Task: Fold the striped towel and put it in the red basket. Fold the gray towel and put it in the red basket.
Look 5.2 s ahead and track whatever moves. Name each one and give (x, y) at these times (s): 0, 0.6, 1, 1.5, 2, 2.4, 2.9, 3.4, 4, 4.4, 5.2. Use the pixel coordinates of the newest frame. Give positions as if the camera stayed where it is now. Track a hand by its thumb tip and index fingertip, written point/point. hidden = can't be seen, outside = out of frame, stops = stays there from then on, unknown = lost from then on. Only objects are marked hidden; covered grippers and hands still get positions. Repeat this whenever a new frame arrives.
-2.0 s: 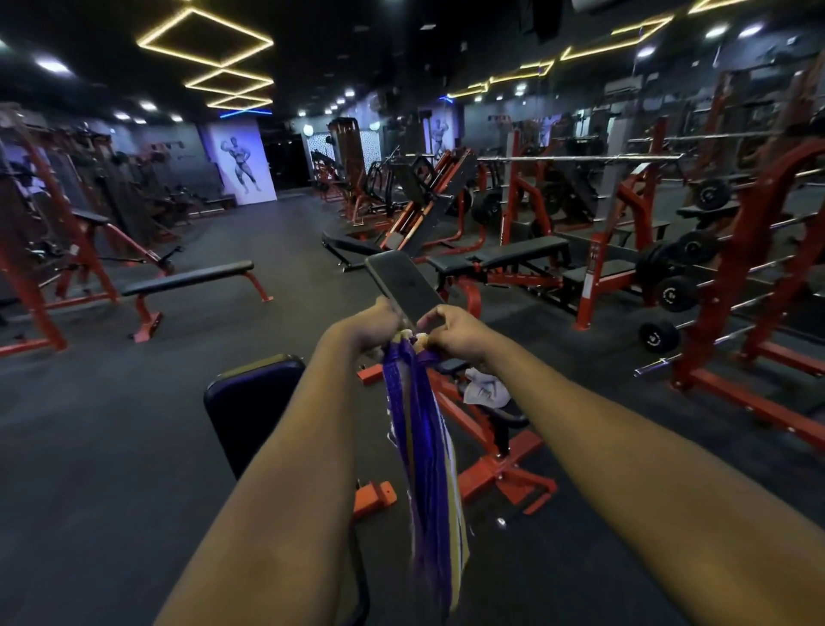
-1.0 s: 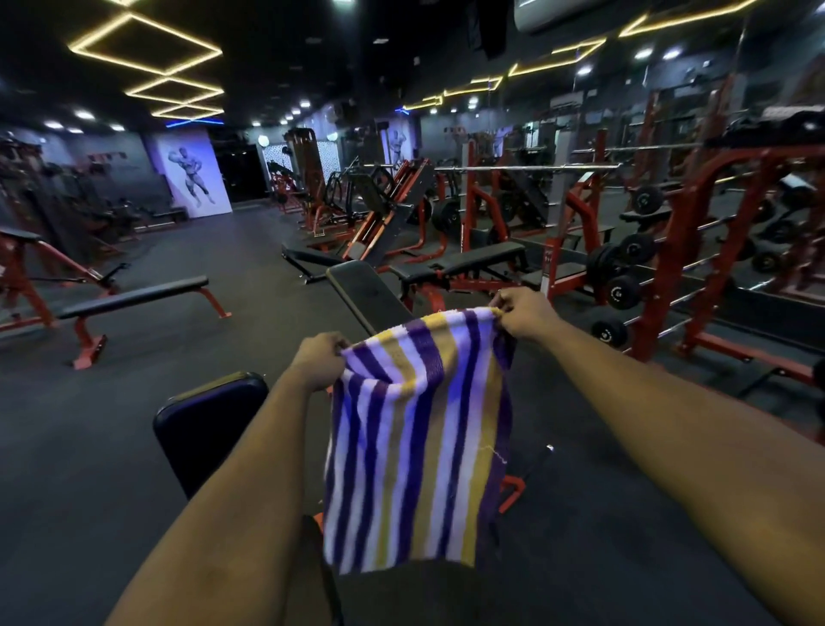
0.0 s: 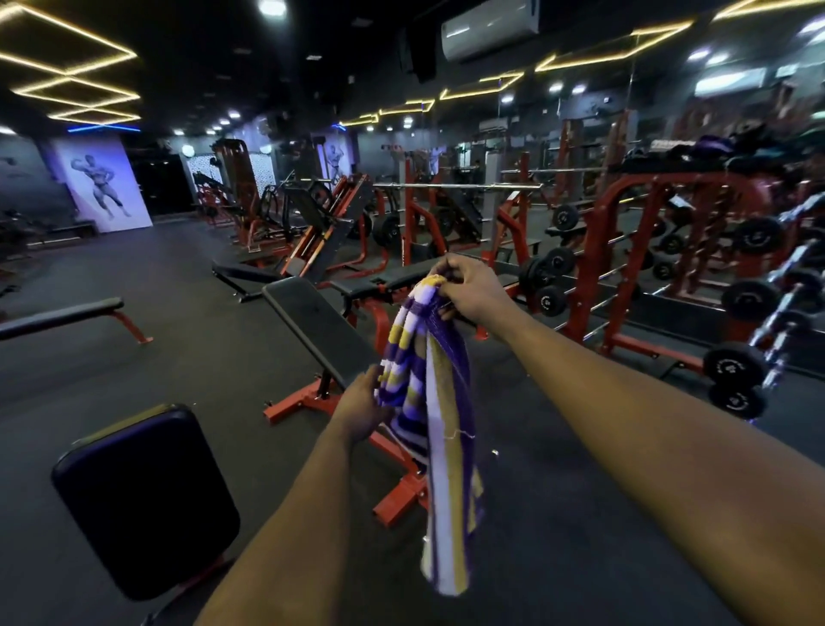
purple, yellow and white striped towel: (433, 419) (412, 438) (414, 385) (467, 523) (615, 529) outside outside stops
gray towel: (402, 400) (402, 400) (402, 400) (402, 400) (402, 400) (402, 400) (402, 400) (402, 400) (402, 400) (402, 400) (405, 382)
left hand: (399, 410)/(389, 377) (324, 332)/(333, 330) (390, 381)/(366, 356) (422, 444)/(427, 421) (588, 478)/(582, 471) (716, 617)/(703, 613) outside (634, 504)/(630, 503) (438, 381)/(439, 382) (396, 368)/(394, 371) (398, 373)/(400, 368)
right hand: (445, 290)/(434, 285) (486, 328)/(481, 337) (446, 364)/(454, 370) (534, 483)/(515, 452) (745, 541)/(743, 548) outside outside (710, 556)/(707, 552) (493, 393)/(490, 390) (428, 375)/(429, 377) (408, 368)/(407, 372)

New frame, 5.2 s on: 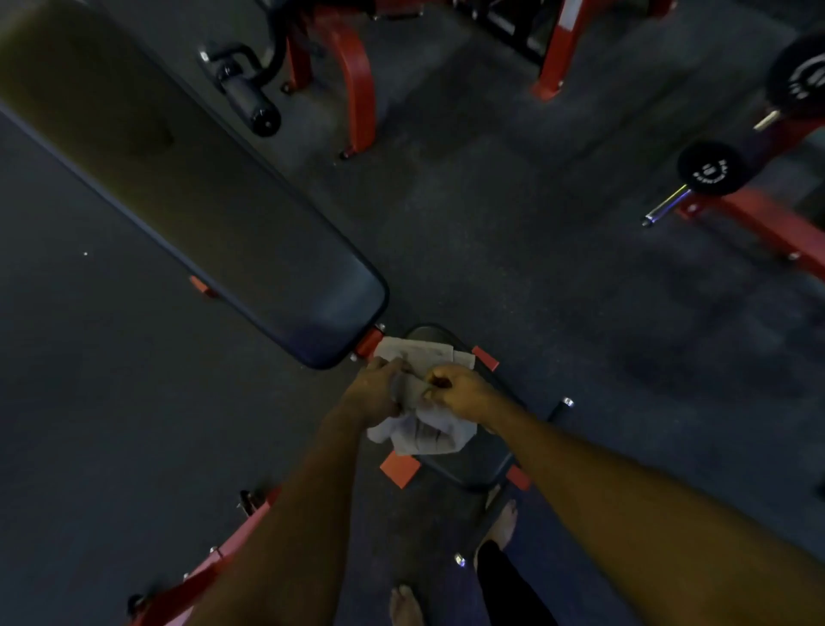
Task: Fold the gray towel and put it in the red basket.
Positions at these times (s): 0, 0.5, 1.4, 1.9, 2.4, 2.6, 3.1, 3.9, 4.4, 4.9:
gray towel: (423, 398) (403, 452) hidden hidden hidden hidden outside hidden hidden outside
left hand: (407, 410)/(410, 371) (342, 391)/(383, 364) unknown
right hand: (431, 392)/(429, 386) (435, 354)/(460, 352) unknown

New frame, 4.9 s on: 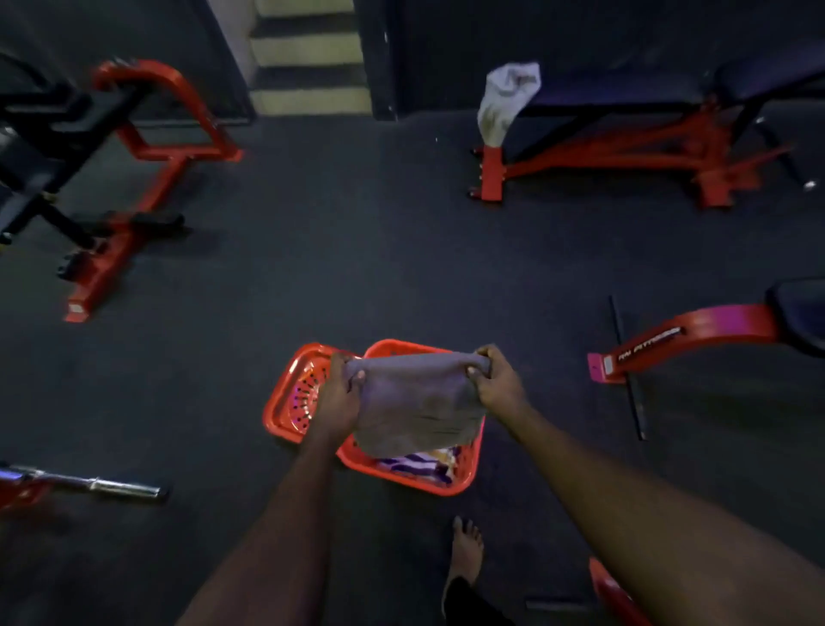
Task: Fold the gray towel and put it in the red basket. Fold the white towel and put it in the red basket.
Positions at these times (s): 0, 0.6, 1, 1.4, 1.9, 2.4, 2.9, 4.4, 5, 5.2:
gray towel: (416, 403) (427, 441) stops
white towel: (507, 99) (507, 99) (507, 99) (507, 99) (507, 99) (507, 99) (512, 99) outside outside outside
left hand: (360, 373)/(353, 371) (383, 347)/(375, 340) (439, 199)/(435, 201) (523, 68)/(517, 75) (539, 11)/(533, 19) outside (500, 45)/(495, 56) outside outside outside
right hand: (474, 377)/(473, 367) (469, 362)/(472, 355) (523, 221)/(518, 219) (605, 87)/(602, 88) (596, 18)/(594, 21) outside (525, 68)/(517, 71) outside outside outside

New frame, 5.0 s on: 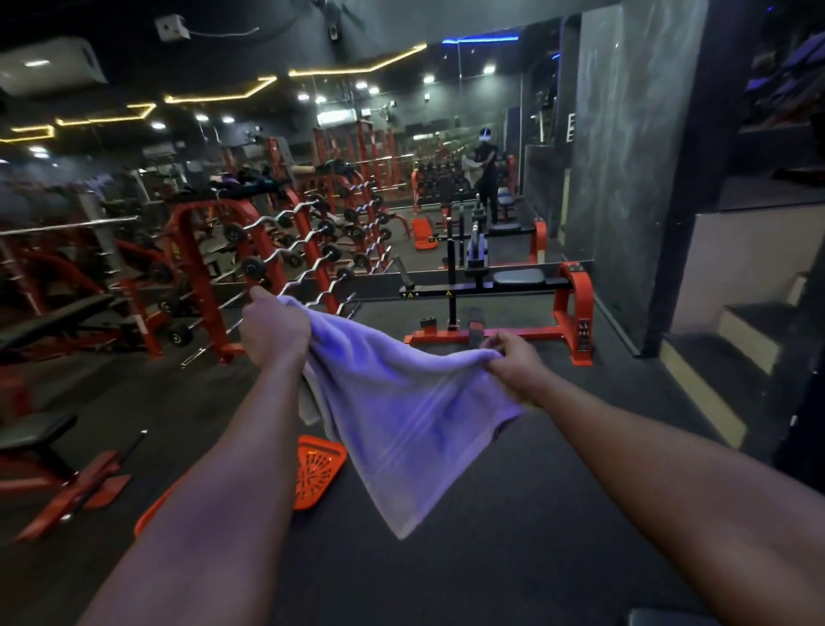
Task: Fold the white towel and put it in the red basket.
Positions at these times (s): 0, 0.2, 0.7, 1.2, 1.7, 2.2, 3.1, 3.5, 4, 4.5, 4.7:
white towel: (402, 407) (415, 427) (503, 445) (445, 445) (421, 412) (420, 430) (434, 469) (423, 454) (491, 414) (725, 585) outside
left hand: (282, 308)/(265, 305) (332, 331)/(323, 311) (428, 382)/(436, 383) (358, 368)/(359, 366) (306, 360)/(315, 353) (317, 358)/(314, 361) (338, 344)/(329, 339) (391, 313)/(407, 296) (446, 367)/(445, 369) (642, 519)/(636, 525) outside
right hand: (487, 364)/(483, 353) (447, 337)/(438, 326) (482, 322)/(468, 311) (516, 335)/(526, 332) (467, 305)/(470, 294) (529, 311)/(523, 308) (471, 320)/(478, 331) (405, 334)/(414, 329) (574, 337)/(572, 341) outside outside

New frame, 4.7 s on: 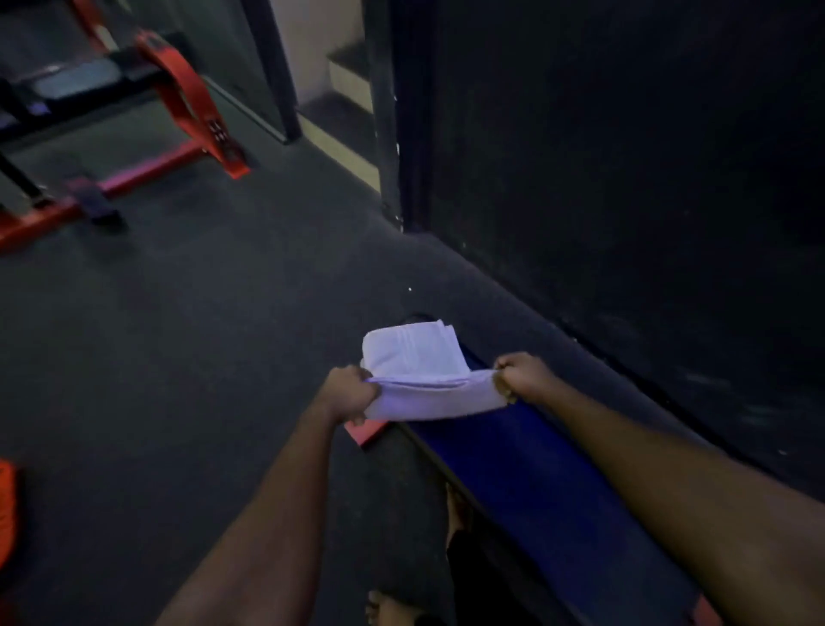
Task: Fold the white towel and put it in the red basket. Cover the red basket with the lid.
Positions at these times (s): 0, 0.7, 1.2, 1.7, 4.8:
white towel: (423, 374) (427, 406) (274, 353) outside hidden
red perforated basket lid: (6, 514) (6, 514) (6, 514) (6, 514) outside
left hand: (370, 388)/(367, 404) (392, 387)/(369, 388) (224, 351)/(213, 354) outside outside
right hand: (510, 382)/(497, 389) (439, 385)/(469, 383) (290, 326)/(307, 319) outside outside

